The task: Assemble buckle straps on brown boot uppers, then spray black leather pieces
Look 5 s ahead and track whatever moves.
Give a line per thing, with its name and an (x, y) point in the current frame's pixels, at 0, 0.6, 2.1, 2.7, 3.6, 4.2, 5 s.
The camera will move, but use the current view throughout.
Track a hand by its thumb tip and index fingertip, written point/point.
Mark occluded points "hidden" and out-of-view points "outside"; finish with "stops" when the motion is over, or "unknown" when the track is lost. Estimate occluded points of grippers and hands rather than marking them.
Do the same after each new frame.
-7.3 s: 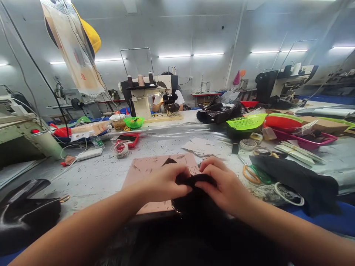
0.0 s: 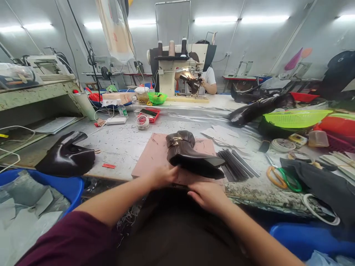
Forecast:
brown boot upper with gold buckle: (189, 154) (193, 144) (200, 145) (198, 148) (188, 147) (193, 146) (195, 147)
left hand: (172, 173)/(175, 173) (175, 128)/(178, 124) (179, 132)/(183, 131) (186, 125)/(188, 125) (173, 147)/(173, 142) (192, 179)/(192, 175) (190, 165)/(188, 166)
right hand: (192, 187)/(189, 180) (201, 142)/(199, 139) (199, 129)/(198, 128) (205, 129)/(203, 124) (200, 163)/(197, 160) (203, 158)/(200, 158) (201, 164)/(208, 169)

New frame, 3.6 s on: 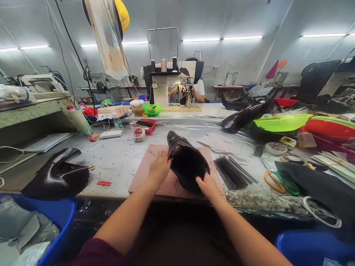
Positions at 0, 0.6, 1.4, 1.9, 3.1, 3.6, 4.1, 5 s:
brown boot upper with gold buckle: (186, 159) (191, 158) (193, 158) (194, 156) (187, 159) (187, 156) (190, 160) (184, 150)
left hand: (171, 159)/(171, 154) (192, 192)/(192, 188) (189, 177)/(188, 178) (198, 192)/(197, 182) (177, 186)/(174, 182) (180, 176)/(182, 174) (183, 181)/(187, 171) (183, 174)/(186, 172)
right hand: (199, 175)/(196, 172) (202, 169)/(199, 169) (201, 176)/(208, 180) (201, 176)/(203, 174) unknown

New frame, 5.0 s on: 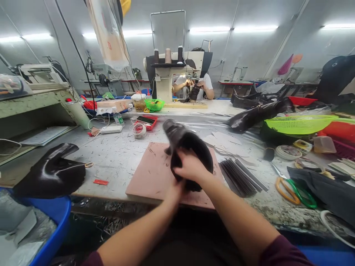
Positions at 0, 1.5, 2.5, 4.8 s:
brown boot upper with gold buckle: (187, 150) (189, 156) (195, 152) (189, 154)
left hand: (185, 176)/(188, 174) (180, 168)/(187, 165) (196, 166)/(201, 159) unknown
right hand: (176, 170)/(172, 151) (196, 178)/(186, 168) (207, 175)/(198, 165) (213, 135)/(204, 136)

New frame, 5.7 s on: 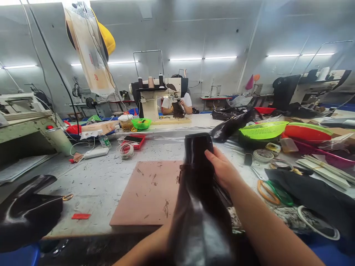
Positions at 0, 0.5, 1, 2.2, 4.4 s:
brown boot upper with gold buckle: (199, 203) (190, 244) (190, 265) (184, 252) (173, 223)
left hand: (180, 223)/(187, 241) (176, 229)/(176, 225) outside/(176, 255) outside/(213, 256) unknown
right hand: (203, 152)/(198, 151) (193, 227)/(192, 213) (204, 255)/(210, 244) (205, 261)/(207, 256) (210, 243)/(195, 235)

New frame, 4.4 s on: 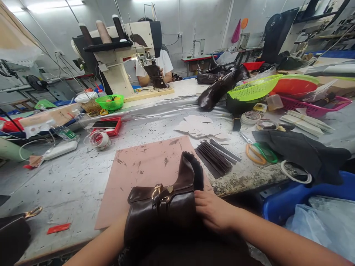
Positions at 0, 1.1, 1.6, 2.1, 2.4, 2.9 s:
brown boot upper with gold buckle: (165, 207) (164, 167) (169, 136) (175, 106) stops
brown boot upper with gold buckle: (12, 236) (12, 236) (12, 236) (15, 216) (148, 208) (150, 181)
right hand: (203, 220)/(188, 216) (173, 173)/(184, 176) unknown

